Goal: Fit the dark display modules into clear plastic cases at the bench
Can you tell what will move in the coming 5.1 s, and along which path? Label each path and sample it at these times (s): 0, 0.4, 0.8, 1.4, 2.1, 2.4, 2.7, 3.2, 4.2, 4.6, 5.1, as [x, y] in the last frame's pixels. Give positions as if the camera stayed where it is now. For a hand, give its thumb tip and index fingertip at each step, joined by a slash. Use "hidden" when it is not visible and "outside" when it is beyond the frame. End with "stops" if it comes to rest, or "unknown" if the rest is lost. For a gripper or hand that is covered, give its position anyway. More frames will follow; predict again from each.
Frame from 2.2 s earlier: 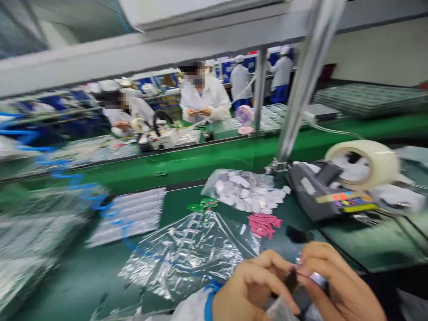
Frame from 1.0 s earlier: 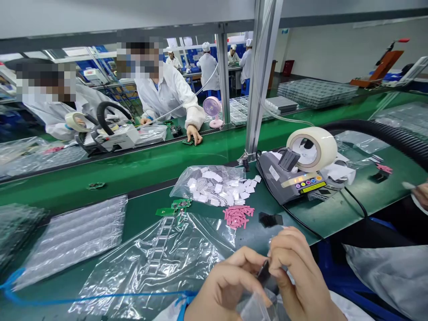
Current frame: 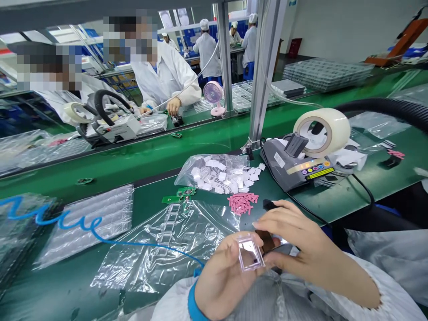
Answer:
clear plastic case: [249, 254] [247, 252] [248, 228] [244, 233] [235, 233] [231, 232] [253, 239] [266, 262] [260, 248] [222, 231] [233, 260]
dark display module: [266, 241] [280, 233] [276, 233] [246, 232] [235, 233] [231, 232] [253, 239] [265, 261] [259, 248] [221, 231] [233, 260]
white backing sheet: hidden hidden hidden hidden [257, 174] [255, 174] [262, 220] [270, 238] [267, 236] [235, 221] [247, 244]
clear protective film: hidden hidden hidden hidden hidden hidden hidden hidden [268, 232] [277, 232] hidden
left hand: [238, 240]/[261, 245] [238, 242]/[261, 243] [252, 239]/[245, 219] [248, 239]/[240, 232] [228, 229]/[239, 219] [224, 232]/[235, 221] [247, 244]/[261, 232] [263, 274]/[276, 253] [253, 248]/[265, 241] [215, 229]/[229, 222] [222, 262]/[242, 250]
right hand: [261, 252]/[254, 233] [279, 239]/[272, 227] [279, 242]/[282, 226] [250, 239]/[259, 232] [255, 184]/[254, 180] [251, 178]/[252, 179] [266, 210]/[259, 208] [281, 236]/[263, 226] [273, 231]/[265, 233] [279, 228]/[283, 234] [247, 209]/[249, 210]

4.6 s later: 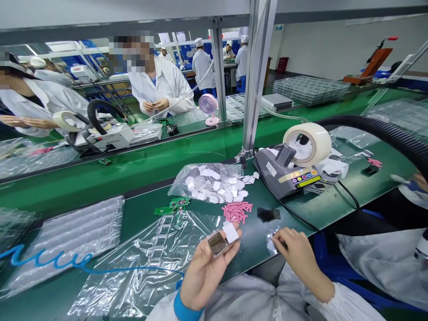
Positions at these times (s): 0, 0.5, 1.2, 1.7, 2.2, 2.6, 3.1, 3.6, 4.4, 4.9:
clear plastic case: [217, 243] [228, 273] [235, 270] [247, 277] [237, 267] [251, 258] [257, 262] [258, 274] [260, 274] [280, 283]
dark display module: [217, 243] [228, 273] [234, 269] [247, 277] [238, 269] [251, 259] [257, 262] hidden hidden hidden
white backing sheet: [230, 232] [242, 255] [241, 248] [248, 253] [255, 259] [270, 259] [293, 248] [259, 276] [263, 274] [281, 281]
pink connector strip: hidden [242, 215] [247, 244] [241, 249] [233, 254] [249, 246] [256, 249] hidden hidden hidden
left hand: [210, 241]/[225, 233] [218, 276]/[238, 262] [234, 276]/[246, 263] [246, 274]/[258, 262] [231, 270]/[247, 258] [244, 256]/[262, 251] [248, 251]/[269, 263] [253, 256]/[268, 275] [262, 264]/[273, 278] [279, 272]/[291, 280]
right hand: [274, 238]/[278, 245] [243, 219]/[244, 220] [251, 229]/[251, 237] [253, 245]/[251, 259] [257, 238]/[251, 236] [279, 258]/[257, 250] [302, 261]/[293, 241] [267, 283]/[258, 284] [271, 283]/[267, 290] [293, 297]/[267, 260]

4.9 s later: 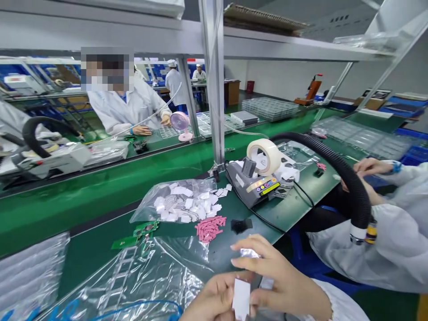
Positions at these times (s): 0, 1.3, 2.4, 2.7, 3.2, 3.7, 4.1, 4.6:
clear plastic case: [241, 300] [227, 263] [172, 293] outside [91, 317] [123, 298] [128, 301] hidden
dark display module: hidden [227, 263] [172, 293] outside hidden hidden hidden hidden
white backing sheet: [241, 298] hidden hidden hidden [91, 315] [123, 296] [128, 299] hidden
pink connector strip: hidden [227, 250] [172, 278] hidden hidden hidden hidden hidden
green circuit board: [146, 229] [146, 229] [146, 229] [146, 229] [153, 236] [169, 234] [154, 250] outside
left hand: [239, 289]/[253, 293] [222, 256]/[227, 268] [159, 291]/[161, 304] outside outside/[85, 298] [124, 301]/[120, 280] [133, 308]/[109, 275] outside/[126, 267]
right hand: [249, 312]/[230, 278] [260, 244]/[267, 258] [174, 268]/[187, 271] [144, 245]/[146, 238] [154, 236]/[157, 230] [168, 237]/[171, 231] [169, 255]/[159, 254] outside/[169, 317]

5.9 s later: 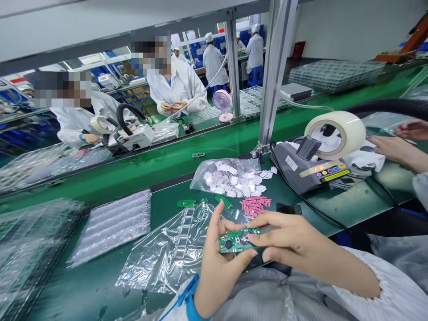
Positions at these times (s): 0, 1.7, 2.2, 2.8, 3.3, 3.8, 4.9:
green circuit board: [239, 240] [184, 147] [171, 158] [171, 158] [171, 158] [171, 158] hidden
clear plastic case: [179, 253] hidden hidden [176, 251] [173, 251] hidden outside
dark display module: [289, 210] [289, 210] [289, 210] [289, 210] [289, 210] [291, 209] outside
left hand: [255, 247]/[221, 203] [188, 146]/[186, 146] [178, 143]/[176, 142] [179, 250]/[180, 250] [176, 252]/[173, 257] unknown

